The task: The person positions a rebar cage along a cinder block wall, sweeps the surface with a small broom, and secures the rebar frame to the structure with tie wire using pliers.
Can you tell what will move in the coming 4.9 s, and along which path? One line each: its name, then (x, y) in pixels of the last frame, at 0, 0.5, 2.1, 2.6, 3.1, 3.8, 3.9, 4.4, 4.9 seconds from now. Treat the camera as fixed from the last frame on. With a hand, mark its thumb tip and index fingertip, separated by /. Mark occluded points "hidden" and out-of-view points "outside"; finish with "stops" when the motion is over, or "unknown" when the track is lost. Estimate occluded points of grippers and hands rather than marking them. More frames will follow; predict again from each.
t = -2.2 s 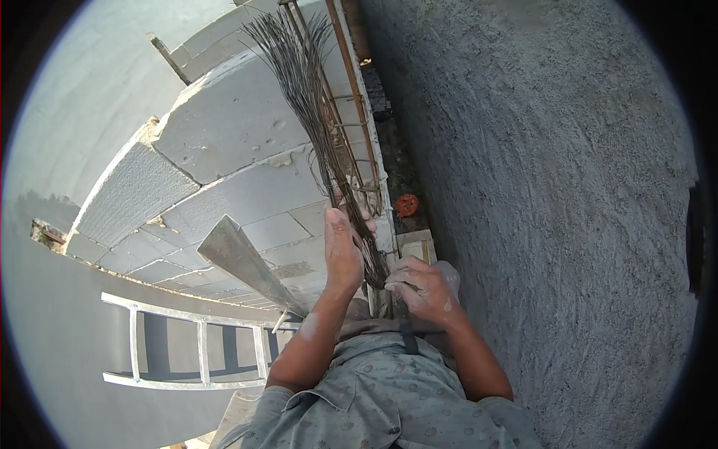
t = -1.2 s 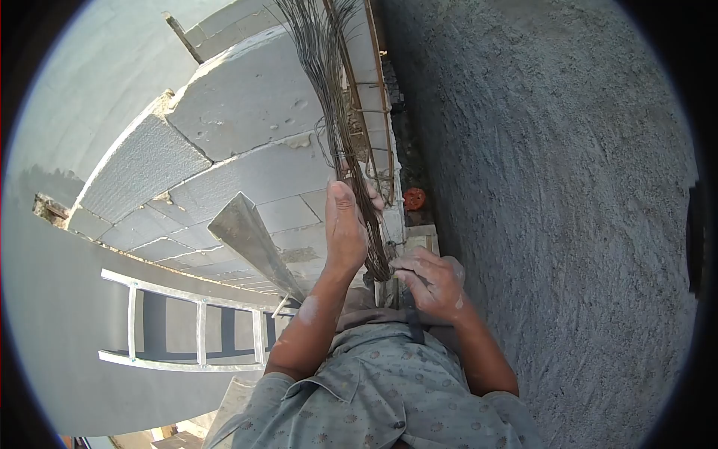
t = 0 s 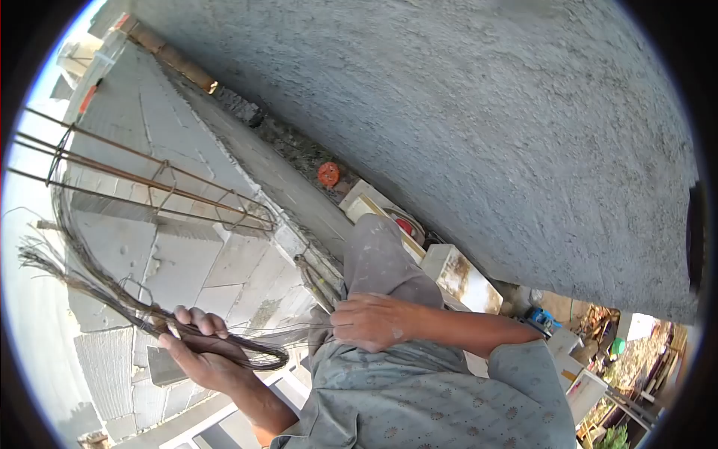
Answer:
bundle of tie wire: (140, 312) (89, 381) hidden (68, 363) (85, 387) stops
long metal channel: (230, 350) (230, 350) (230, 350) (230, 350) (230, 350) (230, 350) (204, 352) (172, 376) (180, 366)
left hand: (161, 337)/(164, 310) (98, 399)/(94, 375) unknown
right hand: (347, 343)/(350, 337) (399, 269)/(404, 267) unknown

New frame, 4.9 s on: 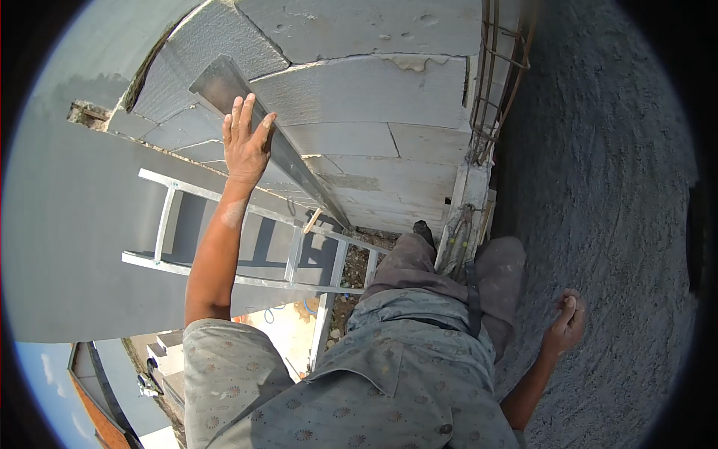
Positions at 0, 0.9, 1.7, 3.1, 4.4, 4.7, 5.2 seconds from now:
long metal channel: (275, 146) (326, 140) (191, 181) (318, 139) stops
left hand: (264, 128)/(273, 114) (308, 114)/(296, 108) (130, 162)/(126, 182) (286, 131)/(251, 138) (456, 243)/(457, 223) (543, 302)/(569, 295) (574, 323)/(582, 318)
right hand: (574, 298)/(565, 295) (578, 284)/(570, 277) (587, 295)/(576, 289) (583, 294)/(573, 286) (548, 287)/(544, 295) (554, 300)/(553, 302) (591, 326)/(586, 331)

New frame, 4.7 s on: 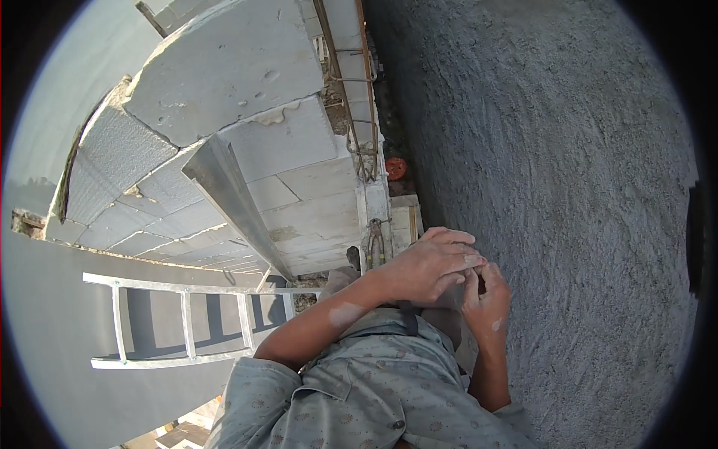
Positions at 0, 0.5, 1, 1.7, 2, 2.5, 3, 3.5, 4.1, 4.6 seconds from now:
thin length of tie wire: hidden (496, 273) (556, 267) (451, 266) (432, 278) (417, 262) (406, 253) (402, 254) (407, 255) (382, 247)
left hand: (458, 277)/(480, 261) (499, 282)/(506, 273) (542, 270)/(536, 273) (449, 265)/(447, 270) (415, 275)/(414, 278) (401, 261)/(399, 263) (384, 233)/(389, 236) (388, 231)/(395, 229) (406, 244)/(411, 247) (353, 205)/(364, 205)
right hand: (471, 270)/(472, 273) (516, 276)/(515, 283) (615, 272)/(597, 272) (467, 277)/(465, 248) (456, 288)/(449, 278) (440, 277)/(431, 266) (429, 272)/(424, 262) (414, 269)/(412, 261) (409, 262)/(406, 271) (400, 274)/(396, 268)

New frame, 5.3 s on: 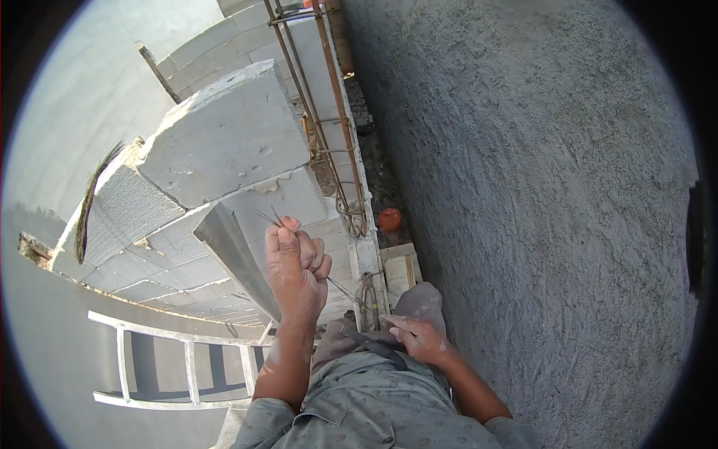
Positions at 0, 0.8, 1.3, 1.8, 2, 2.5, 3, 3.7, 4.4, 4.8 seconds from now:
thin length of tie wire: (340, 287) (350, 286) (370, 273) (538, 225) (671, 232) hidden hidden hidden (579, 184) (377, 269)
left hand: (280, 230)/(295, 225) (300, 214)/(313, 215) (302, 216)/(318, 216) (380, 283)/(358, 267) (381, 292)/(358, 277) (381, 285)/(364, 271) (381, 286)/(364, 271) (380, 288)/(363, 271) (383, 295)/(365, 272) (374, 278)/(364, 261)
right hand: (393, 332)/(386, 326) (418, 347)/(408, 343) (422, 307)/(416, 309) (539, 271)/(539, 260) (658, 258)/(665, 250) (678, 235)/(684, 240) (676, 232)/(684, 244) (679, 235)/(684, 238) (591, 228)/(591, 219) (411, 273)/(406, 269)

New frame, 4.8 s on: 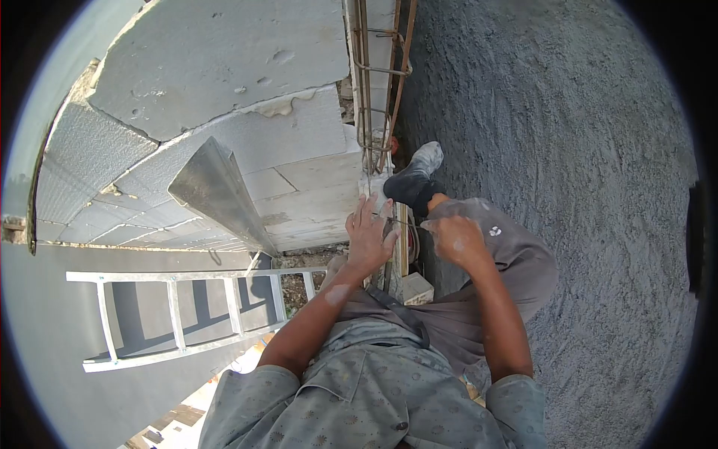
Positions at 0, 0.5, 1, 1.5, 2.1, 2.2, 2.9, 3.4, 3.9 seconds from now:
thin length of tie wire: (402, 222) (426, 244) (392, 239) (395, 213) (390, 179) (387, 176) (427, 232) (403, 257) (440, 266)
left hand: (394, 231)/(384, 209) (405, 243)/(404, 242) (379, 239)/(379, 237) (382, 202)/(382, 201) (372, 211)/(364, 198) (372, 210)/(365, 198) (405, 240)/(401, 243) (386, 245)/(382, 247) (411, 255)/(404, 257)
right hand: (442, 235)/(435, 227) (461, 265)/(451, 254) (414, 258)/(405, 245) (413, 239)/(408, 229) (403, 204)/(403, 193) (400, 204)/(400, 195) (448, 233)/(444, 226) (432, 286)/(428, 283) (470, 282)/(469, 280)

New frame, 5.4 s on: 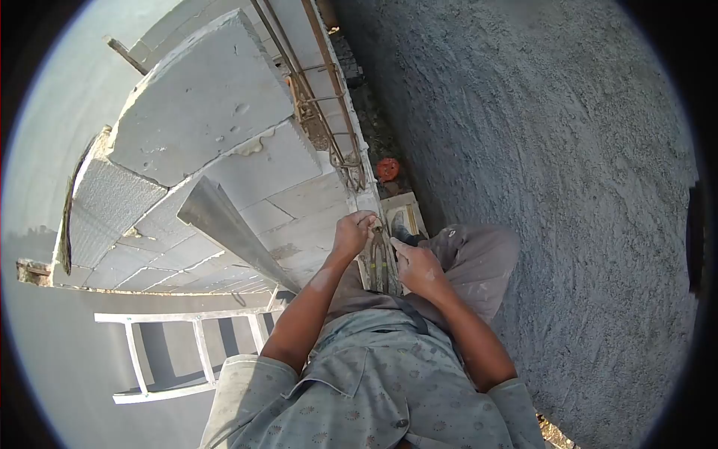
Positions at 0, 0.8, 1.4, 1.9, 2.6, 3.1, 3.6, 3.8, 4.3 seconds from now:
thin length of tie wire: (384, 230) (362, 189) (356, 189) (352, 191) hidden hidden hidden hidden hidden
left hand: (373, 218)/(372, 215) (357, 209)/(352, 203) (363, 214)/(356, 209) (365, 223)/(356, 209) (359, 208)/(350, 196) (377, 233)/(355, 224) (384, 235)/(367, 215) (382, 229)/(367, 209) (397, 228)/(372, 204)
right hand: (406, 254)/(397, 238) (373, 207)/(372, 200) (362, 201)/(366, 201) (361, 190)/(365, 192) (432, 233)/(432, 222) (513, 345)/(509, 346) (442, 399)/(442, 402) (434, 402)/(434, 405) (430, 404)/(429, 406)

